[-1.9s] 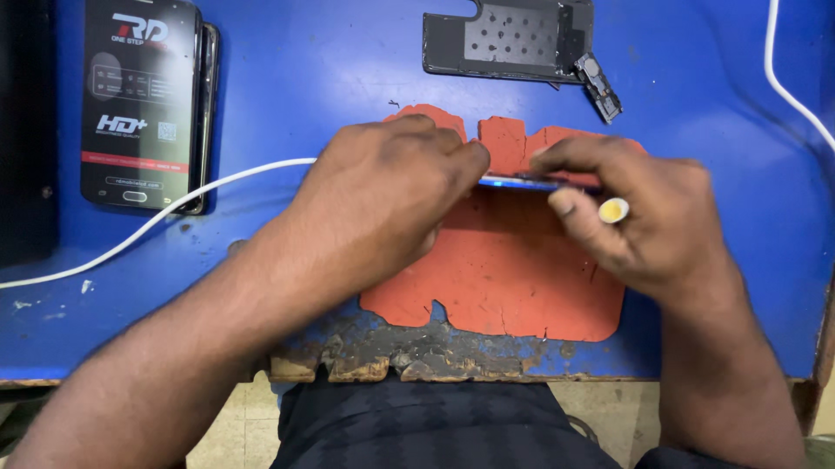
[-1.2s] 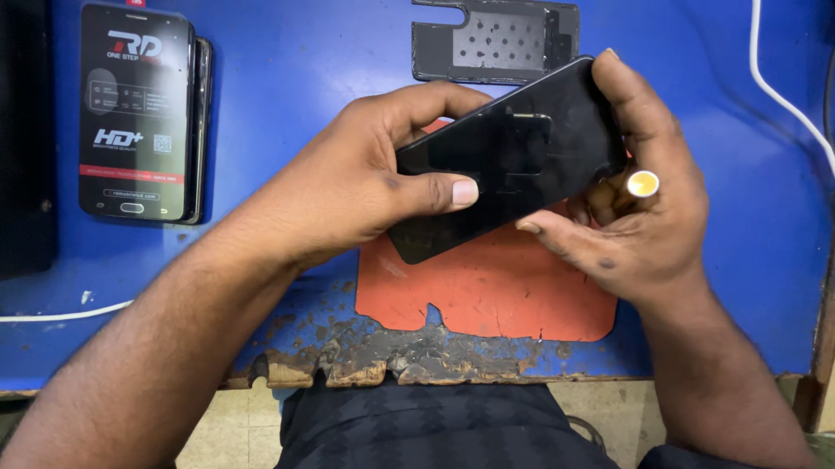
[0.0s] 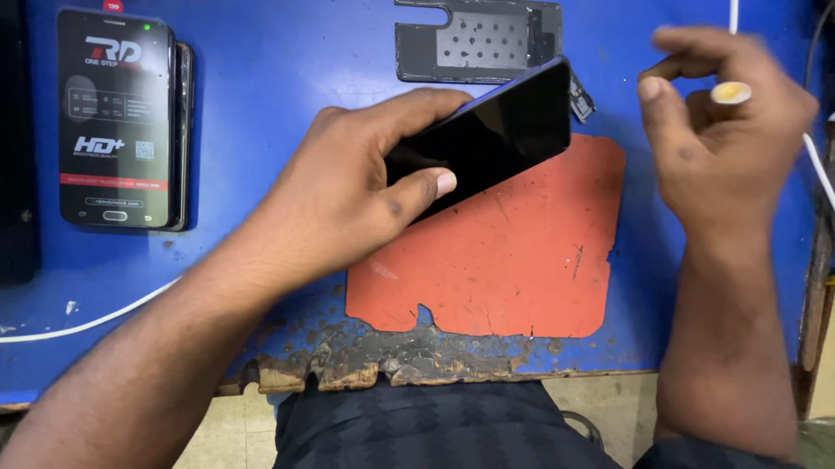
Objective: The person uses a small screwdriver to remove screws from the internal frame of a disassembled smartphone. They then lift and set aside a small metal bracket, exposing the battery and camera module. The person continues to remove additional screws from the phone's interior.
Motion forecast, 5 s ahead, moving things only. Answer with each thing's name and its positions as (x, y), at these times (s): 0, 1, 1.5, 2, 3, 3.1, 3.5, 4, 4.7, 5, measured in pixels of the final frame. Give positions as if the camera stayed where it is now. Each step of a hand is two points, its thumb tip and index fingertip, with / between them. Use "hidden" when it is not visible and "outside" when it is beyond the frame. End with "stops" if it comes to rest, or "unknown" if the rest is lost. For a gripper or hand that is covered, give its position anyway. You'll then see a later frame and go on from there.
opened smartphone: (480, 141) (513, 213) (481, 230) stops
gold screwdriver: (725, 96) (746, 96) (641, 179) (575, 203) (500, 246) (501, 245) (489, 247) (478, 261) (480, 281) (600, 184)
small black bracket: (579, 99) (629, 75) (514, 165) (471, 218) (422, 252) (423, 252) (420, 259) (419, 261) (413, 260) (417, 255)
left hand: (446, 182)/(474, 104) (471, 258)/(502, 205) (485, 191)/(473, 145) (451, 154)/(429, 121) (419, 116)/(406, 97) (421, 116)/(407, 96) (422, 116)/(412, 107) (421, 117)/(414, 109) (405, 109)/(395, 100) (393, 104)/(388, 101)
right hand: (649, 85)/(671, 46) (660, 85)/(661, 83) (545, 180)/(544, 155) (481, 222)/(482, 157) (437, 263)/(441, 223) (436, 261)/(439, 221) (430, 275)/(440, 213) (434, 283)/(431, 220) (437, 291)/(424, 231) (653, 137)/(603, 164)

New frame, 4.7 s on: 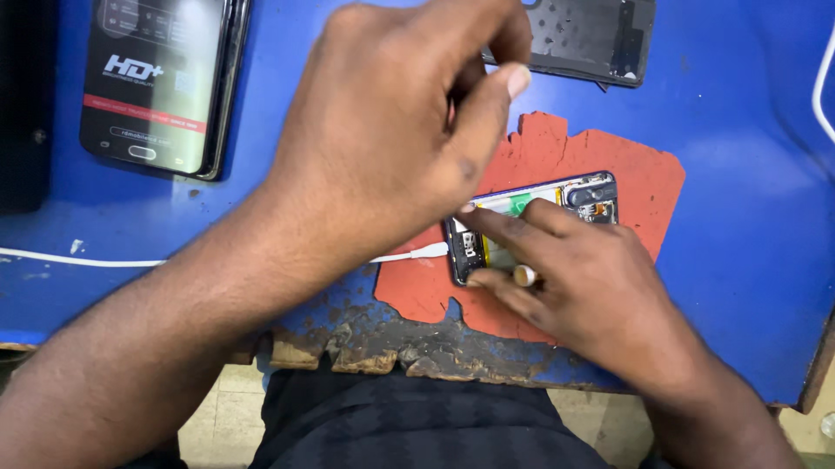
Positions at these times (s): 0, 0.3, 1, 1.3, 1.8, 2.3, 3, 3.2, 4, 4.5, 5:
gold screwdriver: (526, 276) (701, 193) (592, 137) (597, 136) (661, 141) (678, 146) (676, 171) (674, 173) (668, 181) (654, 190) (648, 214)
left hand: (516, 71)/(512, 56) (500, 62)/(500, 57) (508, 46)/(510, 34) (497, 59)/(511, 39) (500, 128)/(541, 100) (537, 160)/(527, 136) (531, 161)/(520, 137) (534, 165)/(518, 141) (534, 158)/(516, 139) (534, 162)/(512, 143) (461, 189)/(494, 131)
right hand: (476, 280)/(471, 214) (791, 150)/(704, 171) (580, 142)/(646, 132) (586, 137)/(653, 130) (655, 140)/(743, 133) (675, 145)/(768, 147) (670, 171)/(753, 171) (662, 174)/(757, 172) (657, 180)/(760, 174) (633, 189)/(734, 179) (622, 199)/(698, 181)

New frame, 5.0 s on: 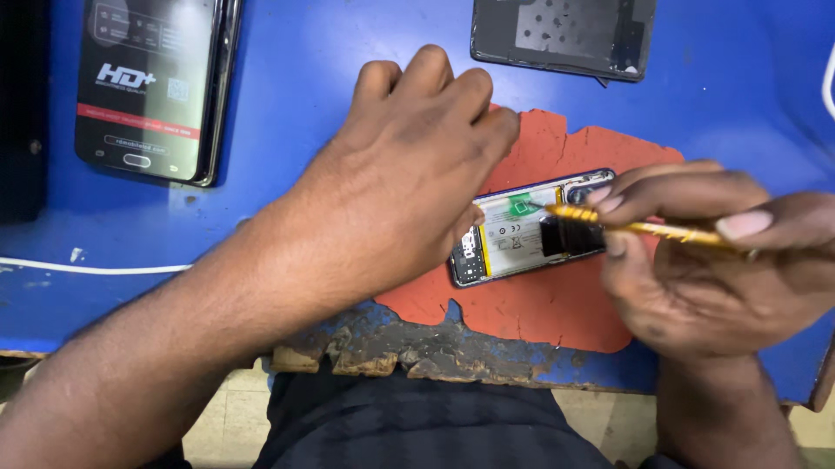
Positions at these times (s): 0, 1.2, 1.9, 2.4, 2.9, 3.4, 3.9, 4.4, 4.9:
gold screwdriver: (639, 225) (490, 263) (491, 279) (484, 273) (587, 228) (566, 142) (678, 166) (691, 177) (692, 184)
left hand: (453, 199)/(485, 141) (440, 187)/(466, 142) (452, 213)/(465, 138) (459, 228)/(466, 127) (456, 225)/(459, 118) (427, 102)/(442, 59) (522, 173)/(539, 146) (543, 186)/(528, 159) (551, 185)/(533, 162)
right hand: (615, 210)/(689, 193) (472, 277)/(521, 252) (486, 295)/(510, 275) (481, 298)/(502, 278) (533, 241)/(597, 215) (551, 147)/(603, 136) (646, 168)/(726, 171) (661, 179)/(750, 173) (651, 178)/(739, 176)

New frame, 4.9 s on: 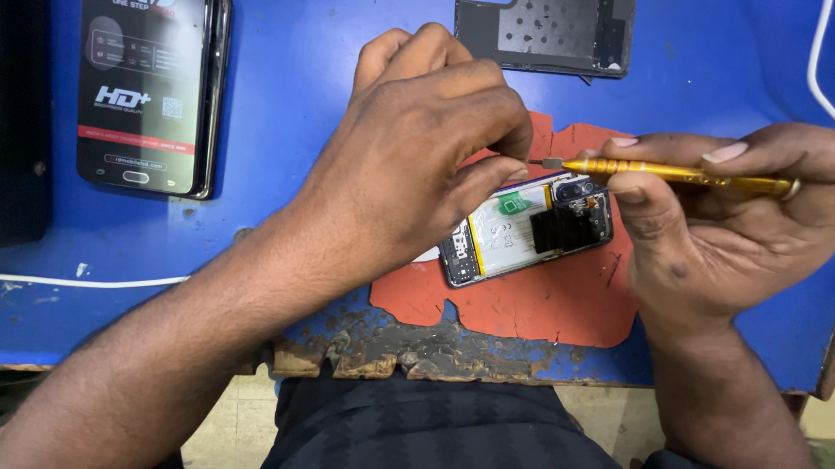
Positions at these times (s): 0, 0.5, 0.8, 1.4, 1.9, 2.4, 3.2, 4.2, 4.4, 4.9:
gold screwdriver: (665, 173) (594, 244) (529, 295) (475, 300) hidden hidden (527, 153) (648, 140) (645, 141) (641, 153)
left hand: (526, 179)/(506, 157) (460, 221)/(489, 152) (459, 192)/(495, 143) (452, 207)/(483, 148) (448, 218)/(484, 139) (460, 237)/(481, 140) (417, 80)/(447, 55) (510, 155)/(497, 137) (511, 154)/(494, 138) (512, 165)/(493, 143)
right hand: (626, 169)/(710, 163) (574, 239)/(651, 200) (510, 300)/(556, 311) (471, 331)/(503, 316) (474, 319)/(502, 303) (477, 331)/(474, 313) (519, 154)/(558, 146) (631, 139)/(724, 138) (630, 140)/(724, 143) (606, 148)/(697, 149)

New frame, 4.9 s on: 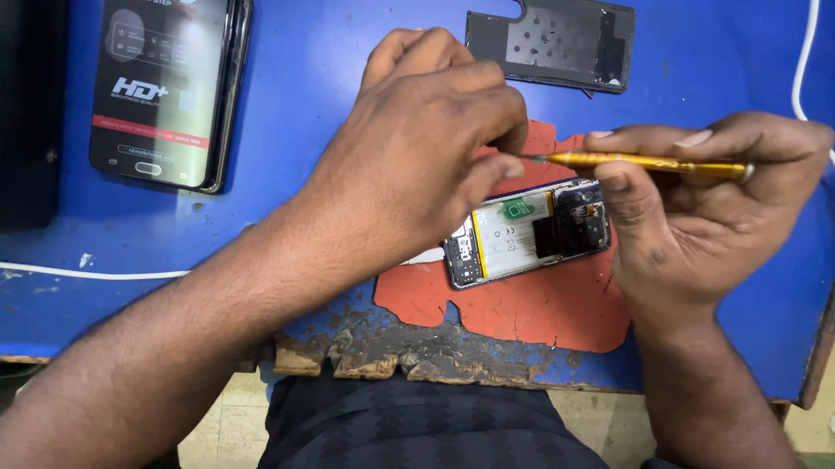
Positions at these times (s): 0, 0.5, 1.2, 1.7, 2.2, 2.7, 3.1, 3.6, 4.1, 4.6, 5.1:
gold screwdriver: (639, 164) (532, 212) (534, 215) (506, 210) (597, 120) (682, 34) (656, 55) (636, 135) (641, 136) (647, 142) (521, 229)
left hand: (519, 173)/(503, 152) (432, 190)/(437, 171) (434, 198)/(437, 175) (442, 206)/(440, 179) (445, 209)/(432, 181) (445, 191)/(449, 170) (472, 185)/(465, 148) (509, 155)/(500, 135) (509, 151)/(496, 141) (507, 155)/(490, 141) (480, 113)/(471, 111)
right hand: (607, 159)/(691, 161) (526, 218)/(564, 194) (483, 219)/(520, 194) (492, 228)/(521, 206) (481, 231)/(498, 206) (660, 36)/(738, 11) (637, 52)/(712, 31) (612, 133)/(702, 125) (615, 134)/(708, 127) (621, 138)/(716, 139) (509, 229)/(557, 213)

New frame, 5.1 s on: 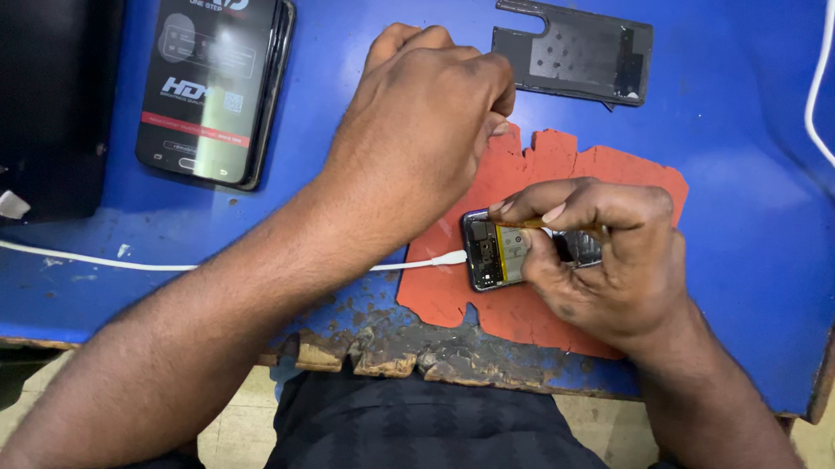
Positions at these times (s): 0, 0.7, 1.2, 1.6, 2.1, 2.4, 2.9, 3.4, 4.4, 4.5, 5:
gold screwdriver: (538, 224) (491, 218) (553, 198) (607, 180) (683, 155) (663, 164) (659, 168) (654, 169) (526, 286) (524, 280) (517, 281)
left hand: (499, 117)/(491, 115) (489, 104)/(493, 104) (480, 105)/(502, 109) (493, 116)/(503, 115) (534, 154)/(509, 127) (536, 161)/(515, 133) (537, 165)/(517, 140) (528, 194)/(526, 141) (475, 221)/(509, 159) (470, 220)/(512, 159) (482, 222)/(509, 162)
right hand: (525, 225)/(572, 207) (489, 233)/(513, 202) (505, 246)/(513, 221) (488, 231)/(515, 201) (624, 159)/(703, 149) (626, 171)/(703, 160) (617, 168)/(712, 160) (617, 173)/(711, 158) (523, 301)/(564, 287) (520, 301)/(562, 278) (528, 319)/(555, 299)

